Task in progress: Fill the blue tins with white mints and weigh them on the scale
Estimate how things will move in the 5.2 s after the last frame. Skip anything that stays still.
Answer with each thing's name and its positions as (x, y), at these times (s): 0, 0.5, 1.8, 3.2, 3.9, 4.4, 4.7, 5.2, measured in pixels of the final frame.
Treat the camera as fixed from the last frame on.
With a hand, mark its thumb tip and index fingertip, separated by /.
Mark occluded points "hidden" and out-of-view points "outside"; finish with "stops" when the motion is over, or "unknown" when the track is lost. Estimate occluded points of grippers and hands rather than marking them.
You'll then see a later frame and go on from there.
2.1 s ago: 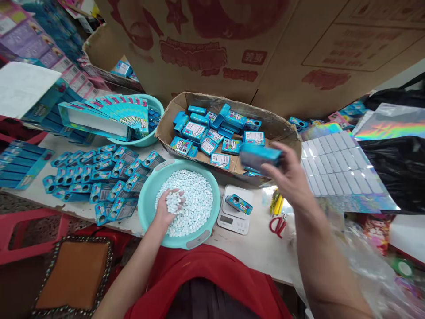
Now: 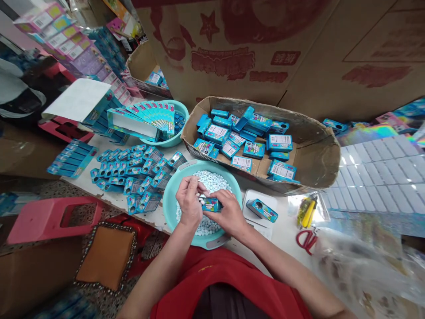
blue mint tin: (210, 205) (213, 198) (212, 204) (217, 204) (230, 210) (323, 230) (319, 232) (315, 230)
handful of white mints: (201, 197) (199, 194) (196, 194) (202, 193) (192, 189) (226, 202) hidden hidden
left hand: (195, 178)/(198, 181) (196, 179)/(202, 180) (193, 180)/(194, 184) (196, 174)/(199, 184) (193, 172)/(195, 179) (238, 194)/(234, 198) (266, 204)/(262, 207) (261, 194)/(254, 197)
right hand: (204, 211)/(208, 199) (208, 205)/(212, 194) (208, 210)/(212, 199) (212, 210)/(216, 198) (225, 216)/(231, 204) (319, 230)/(330, 224) (317, 232)/(324, 226) (313, 229)/(320, 224)

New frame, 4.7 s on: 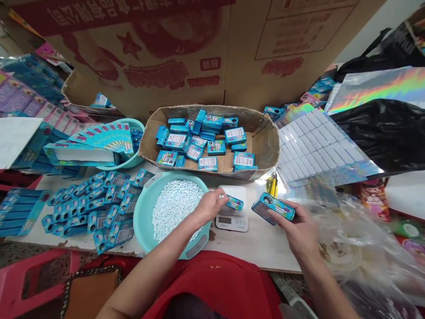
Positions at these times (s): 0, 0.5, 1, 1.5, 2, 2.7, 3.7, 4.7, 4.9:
blue mint tin: (233, 203) (233, 203) (233, 203) (233, 203) (233, 203) (233, 203) (193, 196) (81, 240) (81, 240)
blue mint tin: (274, 209) (271, 208) (268, 206) (269, 207) (264, 205) (262, 205) (242, 198) (234, 202) (233, 202)
left hand: (229, 198)/(227, 202) (223, 190)/(219, 195) (185, 204)/(184, 208) (201, 203)/(201, 197) (202, 201)/(200, 192) (214, 204)/(215, 204) (190, 204)/(182, 196) (133, 221)/(131, 218) (199, 217)/(196, 216)
right hand: (271, 210)/(278, 201) (268, 208)/(275, 201) (264, 206)/(272, 199) (265, 206)/(273, 199) (260, 205)/(269, 198) (258, 205)/(267, 198) (238, 199)/(247, 192) (244, 204)/(249, 194) (231, 203)/(237, 197)

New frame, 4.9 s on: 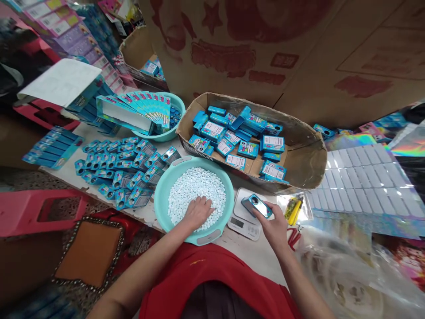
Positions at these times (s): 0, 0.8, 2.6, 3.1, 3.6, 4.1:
blue mint tin: (257, 206) (210, 205) (255, 206) stops
blue mint tin: (273, 144) (273, 144) (281, 132) (314, 218) (307, 216) (313, 225)
left hand: (214, 208)/(210, 206) (195, 177)/(194, 187) (194, 205)/(195, 201) (199, 206)/(201, 207) (225, 196)/(225, 197) (253, 199)/(265, 202)
right hand: (256, 207)/(262, 203) (208, 209)/(210, 201) (274, 141)/(278, 139) (313, 221)/(313, 217) (308, 219)/(305, 213) (315, 228)/(312, 222)

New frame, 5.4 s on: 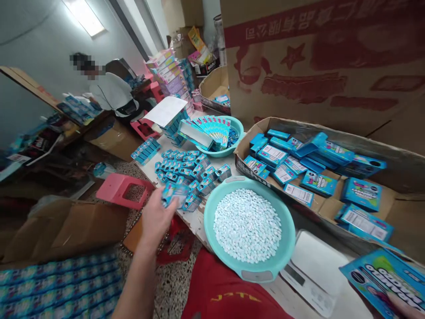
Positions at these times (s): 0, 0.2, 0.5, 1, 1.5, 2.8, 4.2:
blue mint tin: (174, 195) (188, 218) (195, 209) stops
blue mint tin: hidden hidden (372, 273) (344, 266) (331, 259) (256, 237) (248, 234)
left hand: (179, 198)/(172, 188) (185, 219)/(184, 211) (196, 214)/(193, 205) (225, 227)/(230, 228) (217, 219)/(216, 218) (236, 238)/(254, 231) (245, 243)/(242, 230)

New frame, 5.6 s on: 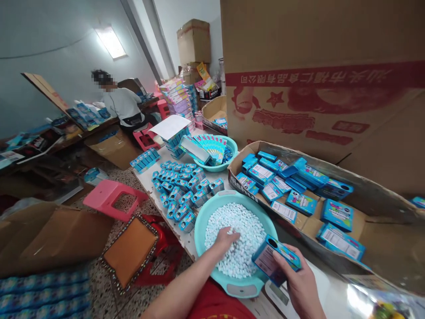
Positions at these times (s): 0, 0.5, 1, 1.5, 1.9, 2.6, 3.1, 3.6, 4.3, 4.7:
blue mint tin: (276, 258) (266, 249) (249, 243) (252, 239) (252, 232) (251, 235) (268, 238) (259, 234) (245, 234) (242, 232)
handful of white mints: hidden (231, 228) (239, 226) (240, 226) (241, 222) hidden hidden hidden (236, 222) (234, 217)
left hand: (242, 233)/(237, 236) (234, 213)/(235, 219) (240, 209)/(239, 213) (241, 203)/(241, 208) (241, 203)/(240, 208) (245, 207)/(244, 214) (251, 250)/(250, 234) (242, 237)/(238, 236) (237, 204)/(234, 207) (236, 200)/(232, 204)
right hand: (275, 250)/(280, 247) (256, 248)/(263, 242) (241, 243)/(244, 236) (241, 237)/(245, 229) (241, 235)/(245, 227) (239, 235)/(243, 228) (258, 239)/(263, 230) (249, 235)/(255, 229) (240, 238)/(242, 229) (236, 233)/(240, 225)

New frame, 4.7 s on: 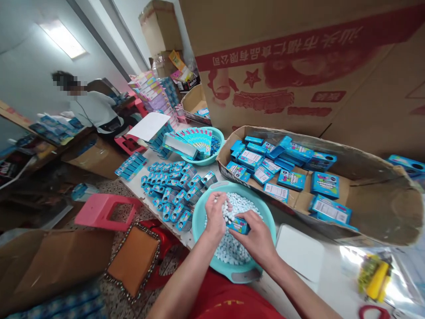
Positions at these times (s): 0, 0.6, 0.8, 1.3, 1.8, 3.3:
blue mint tin: (237, 225) (241, 223) (241, 223) (243, 223) (326, 248) (314, 247)
blue mint tin: (325, 184) (325, 184) (325, 184) (325, 184) (325, 184) (259, 219)
handful of white mints: (228, 211) (228, 211) (228, 210) (228, 213) hidden (224, 223)
left hand: (227, 194)/(224, 198) (225, 190)/(228, 200) (225, 191)/(230, 204) (225, 191)/(227, 203) (250, 238)/(248, 221) (226, 209)/(227, 214)
right hand: (232, 226)/(235, 217) (234, 226)/(236, 217) (234, 227)/(237, 217) (233, 226)/(237, 216) (313, 250)/(321, 243) (251, 232)/(257, 200)

